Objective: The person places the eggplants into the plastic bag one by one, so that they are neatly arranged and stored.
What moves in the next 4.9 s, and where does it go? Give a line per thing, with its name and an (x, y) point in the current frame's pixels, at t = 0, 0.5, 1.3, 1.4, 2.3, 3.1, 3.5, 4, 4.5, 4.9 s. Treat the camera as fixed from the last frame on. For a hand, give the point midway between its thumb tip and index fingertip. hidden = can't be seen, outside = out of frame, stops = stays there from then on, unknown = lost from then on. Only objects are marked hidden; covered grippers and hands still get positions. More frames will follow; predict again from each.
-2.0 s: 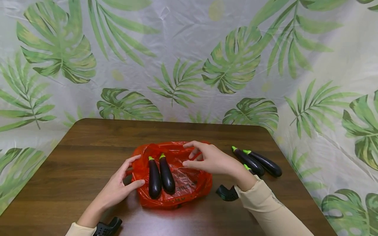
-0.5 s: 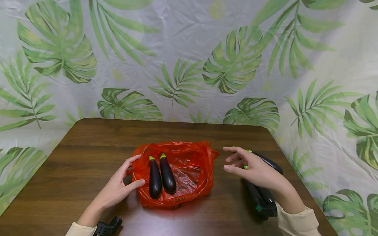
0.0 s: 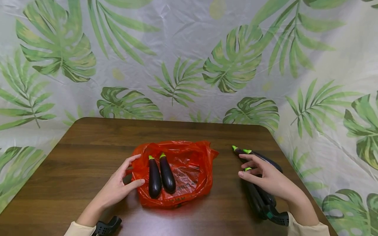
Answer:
dark purple eggplant: (254, 196) (254, 196) (254, 196) (254, 196) (250, 195) (245, 196) (241, 195) (239, 193) (238, 186) (237, 176)
dark purple eggplant: (264, 191) (264, 191) (264, 191) (264, 191) (254, 181) (251, 182) stops
right hand: (241, 163) (250, 173) (255, 181) (255, 181) (251, 183) (247, 188) (242, 189) (241, 186) (241, 179) (240, 170)

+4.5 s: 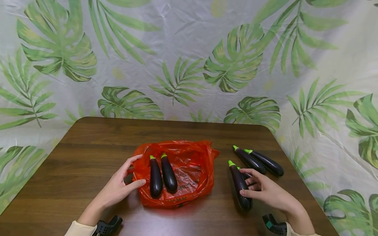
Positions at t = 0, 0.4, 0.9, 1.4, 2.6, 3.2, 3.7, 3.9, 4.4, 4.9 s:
dark purple eggplant: (240, 186) (239, 176) (234, 167) (226, 157) (198, 158) (191, 166) (186, 168) (185, 169) (185, 173) (186, 178)
right hand: (242, 179) (241, 169) (237, 160) (230, 152) (200, 154) (192, 160) (186, 163) (185, 163) (184, 168) (185, 172)

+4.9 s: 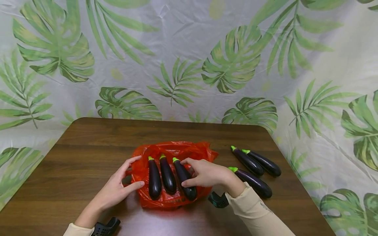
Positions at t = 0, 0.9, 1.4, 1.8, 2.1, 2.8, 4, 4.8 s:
dark purple eggplant: (185, 178) (181, 172) stops
right hand: (183, 173) (180, 167) (179, 165) (178, 165) (178, 166) (178, 164) (202, 153) (235, 157)

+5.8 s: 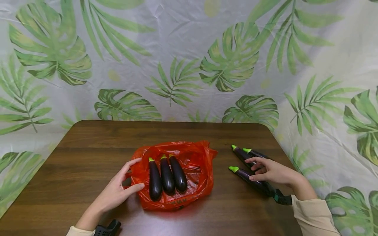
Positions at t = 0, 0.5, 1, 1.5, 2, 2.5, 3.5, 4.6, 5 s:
dark purple eggplant: (252, 180) (251, 181) (250, 184) (250, 186) (248, 184) (246, 176) (239, 156) (219, 146) (206, 146)
right hand: (249, 169) (251, 173) (250, 177) (249, 178) (247, 175) (246, 168) (240, 148) (220, 136) (208, 137)

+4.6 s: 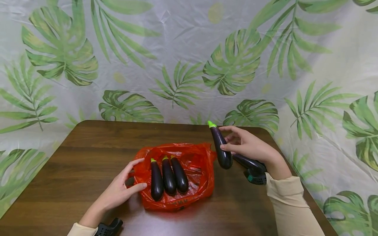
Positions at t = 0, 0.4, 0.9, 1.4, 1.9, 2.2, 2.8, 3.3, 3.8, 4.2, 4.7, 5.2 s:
dark purple eggplant: (221, 146) (210, 146) (199, 150) (190, 156) (184, 159) (186, 163) (195, 170) (197, 176) (197, 176) (194, 172) stops
right hand: (222, 138) (210, 138) (198, 142) (190, 148) (183, 152) (185, 155) (192, 162) (195, 168) (194, 168) (192, 165) (192, 168) (189, 165)

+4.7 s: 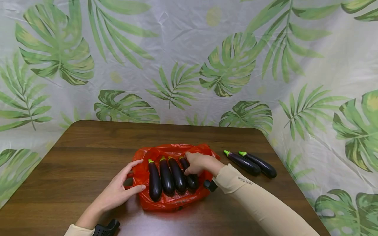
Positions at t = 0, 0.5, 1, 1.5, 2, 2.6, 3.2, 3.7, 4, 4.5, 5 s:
right hand: (189, 168) (186, 165) (182, 161) (185, 156) (204, 146) (233, 144) (245, 150) (246, 154) (245, 156) (245, 159) (243, 163)

